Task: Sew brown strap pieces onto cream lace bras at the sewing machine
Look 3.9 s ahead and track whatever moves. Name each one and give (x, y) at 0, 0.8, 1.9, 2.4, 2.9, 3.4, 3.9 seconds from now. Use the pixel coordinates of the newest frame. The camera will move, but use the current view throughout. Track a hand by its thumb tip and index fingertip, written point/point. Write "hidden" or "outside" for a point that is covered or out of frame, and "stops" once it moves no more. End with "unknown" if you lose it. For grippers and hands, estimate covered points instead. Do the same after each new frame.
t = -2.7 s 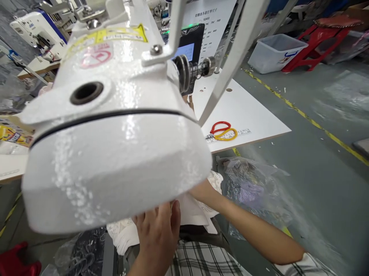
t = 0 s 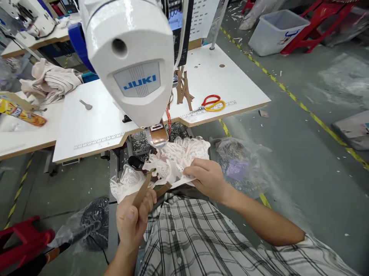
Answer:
cream lace bra: (167, 175) (192, 199) (181, 164) (183, 158) stops
cream lace bra: (126, 184) (126, 184) (123, 189) (121, 199) (172, 190) (182, 170) (188, 154)
brown strap piece: (142, 192) (169, 151) (169, 151) (169, 151) hidden hidden hidden
brown strap piece: hidden hidden hidden hidden hidden (186, 92) (198, 97)
right hand: (191, 169)/(185, 175) (187, 171)/(177, 161) (170, 163)/(173, 155) (146, 204)/(146, 192) (202, 176)/(201, 177) (186, 95)/(188, 94) (197, 96)/(192, 104)

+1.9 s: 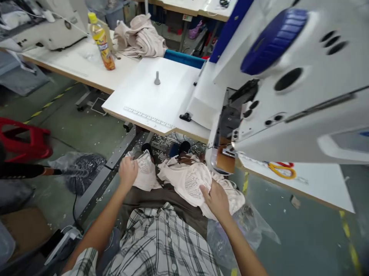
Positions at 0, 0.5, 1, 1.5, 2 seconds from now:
cream lace bra: (193, 182) (200, 179) stops
cream lace bra: (144, 170) (156, 187) (308, 271) (255, 220) (312, 226)
brown strap piece: hidden hidden hidden (273, 130) (319, 155)
left hand: (142, 164)/(139, 159) (163, 191)/(159, 201) (239, 200)/(233, 207) (229, 184)/(215, 192) (259, 187)/(254, 188)
right hand: (201, 182)/(205, 175) (168, 206)/(171, 194) (319, 268)/(279, 246) (271, 133)/(272, 133) (325, 155)/(299, 154)

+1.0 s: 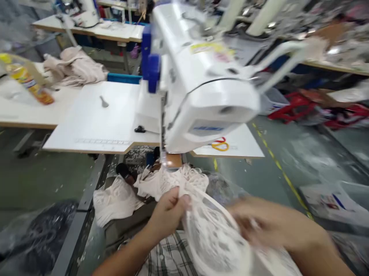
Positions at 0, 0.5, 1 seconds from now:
cream lace bra: (213, 234) (192, 207) (207, 199)
brown strap piece: hidden (204, 125) (224, 138)
left hand: (186, 195)/(188, 202) (184, 181)/(178, 193) (198, 176)/(199, 177)
right hand: (233, 223)/(220, 218) (204, 127)/(205, 127) (225, 137)/(216, 141)

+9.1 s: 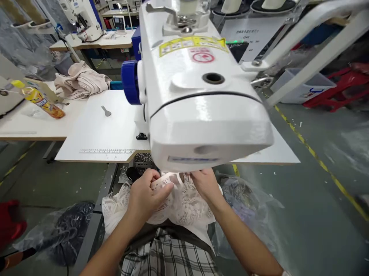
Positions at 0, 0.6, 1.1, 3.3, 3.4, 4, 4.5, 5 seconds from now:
cream lace bra: (167, 199) (163, 230) (162, 242) outside outside (184, 250) (185, 230) (189, 240)
brown strap piece: (183, 177) (205, 261) (188, 269) (105, 264) (104, 256) hidden hidden hidden
brown strap piece: hidden hidden hidden hidden hidden hidden (221, 101) (207, 172)
left hand: (167, 182)/(159, 184) (157, 212)/(151, 223) (158, 233)/(158, 230) outside outside (183, 217)/(180, 222) (176, 207)/(170, 219) (185, 205)/(178, 201)
right hand: (190, 172)/(187, 173) outside/(182, 274) outside (185, 257)/(179, 237) (183, 257)/(177, 241) (203, 175)/(200, 176) (235, 96)/(229, 99) (207, 170)/(201, 169)

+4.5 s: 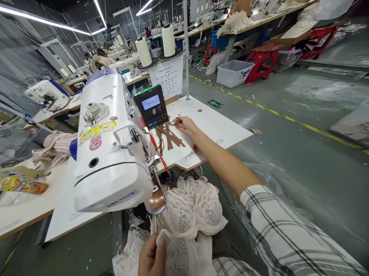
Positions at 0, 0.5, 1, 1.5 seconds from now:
cream lace bra: (182, 257) (182, 266) outside (183, 271)
brown strap piece: (171, 124) (178, 189) (181, 215) (175, 212)
left hand: (165, 236)/(168, 252) (167, 231)/(167, 229) (174, 250)/(164, 271) (175, 236)/(170, 255)
right hand: (177, 118)/(176, 121) (176, 188)/(174, 188) (185, 183)/(183, 183) (173, 225)/(172, 236)

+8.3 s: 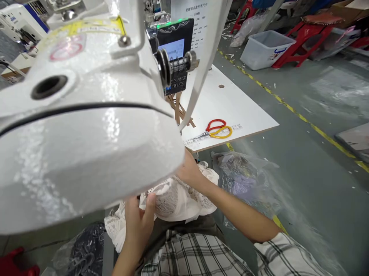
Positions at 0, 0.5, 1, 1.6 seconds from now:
cream lace bra: (170, 199) (169, 203) (170, 203) (192, 223)
left hand: (151, 193)/(145, 180) (154, 191)/(148, 182) (154, 190)/(144, 177) (159, 209)/(157, 199)
right hand: (166, 158)/(164, 151) (165, 184)/(170, 174) (165, 187)/(171, 175) (180, 194)/(175, 185)

